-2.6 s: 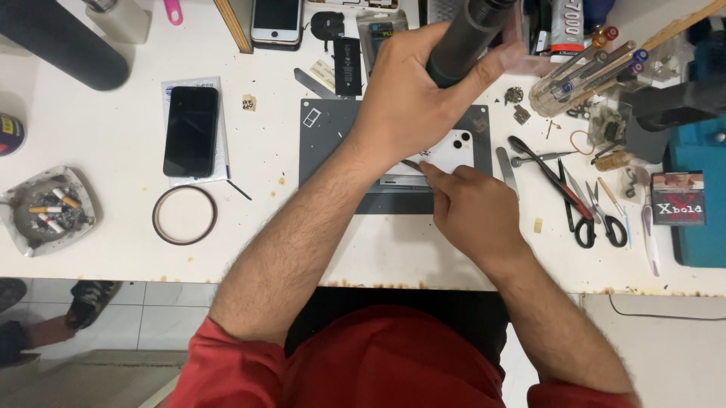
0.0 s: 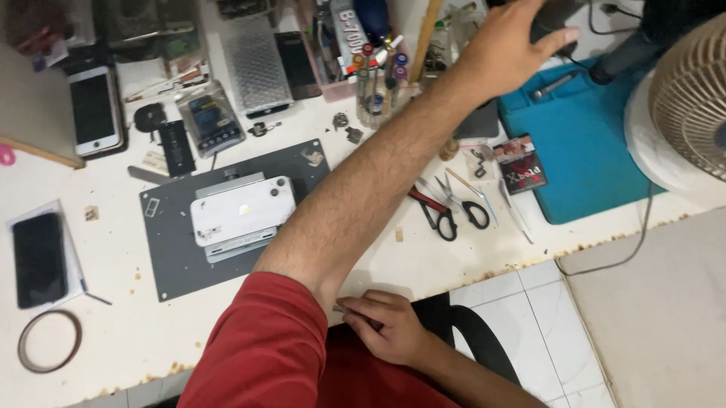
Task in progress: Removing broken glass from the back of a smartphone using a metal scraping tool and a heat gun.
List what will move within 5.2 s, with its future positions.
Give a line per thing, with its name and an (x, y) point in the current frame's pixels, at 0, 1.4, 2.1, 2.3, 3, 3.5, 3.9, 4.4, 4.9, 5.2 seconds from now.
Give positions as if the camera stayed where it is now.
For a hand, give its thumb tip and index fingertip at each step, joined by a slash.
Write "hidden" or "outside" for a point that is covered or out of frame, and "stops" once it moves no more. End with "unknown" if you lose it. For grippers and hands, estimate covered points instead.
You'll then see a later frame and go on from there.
black heat gun: (554, 18) (614, 117) stops
metal scraping tool: (346, 311) (406, 223) (528, 188) (518, 187) (347, 270) (374, 260) (407, 255) (416, 246) (381, 248) (379, 243)
black and red toothbrush: (424, 199) (424, 199) (489, 188) (494, 186) (314, 261) (330, 258) (352, 256) (390, 261) (363, 249) (363, 250)
left hand: (582, 44)/outside (360, 212)/(365, 228) (315, 250)/(307, 258) (302, 253)/(295, 274) (239, 261)/(248, 282) (233, 262)/(240, 277) (289, 358)/(277, 370) (343, 326)/(334, 322) (336, 340)/(319, 354) (325, 377)/(348, 370)
right hand: (347, 314)/(340, 302) (419, 239)/(416, 221) (509, 196)/(524, 187) (514, 202)/(518, 187) (362, 272)/(366, 253) (388, 267)/(391, 249) (412, 268)/(409, 248) (422, 261)/(420, 256) (387, 261)/(386, 239) (387, 260)/(385, 239)

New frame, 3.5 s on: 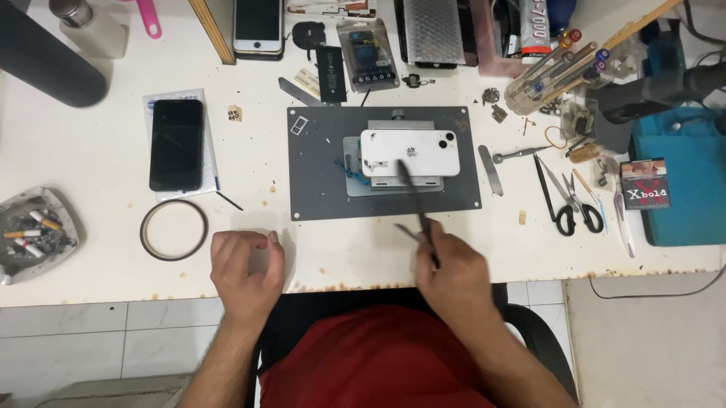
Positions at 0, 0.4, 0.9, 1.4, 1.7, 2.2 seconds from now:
metal scraping tool: (410, 233) (445, 229) (453, 221) (415, 222) (414, 218) (370, 246)
black and red toothbrush: (417, 209) (444, 205) (479, 213) (447, 203) (448, 203) (402, 222)
left hand: (267, 231)/(274, 247) (315, 332)/(302, 344) (364, 304)/(353, 301) (359, 317)/(341, 330) (355, 350)/(376, 344) (345, 321)/(339, 335)
right hand: (425, 241)/(427, 224) (450, 242)/(446, 222) (459, 236)/(455, 231) (422, 236)/(421, 214) (422, 235)/(420, 214) (396, 248)/(392, 225)

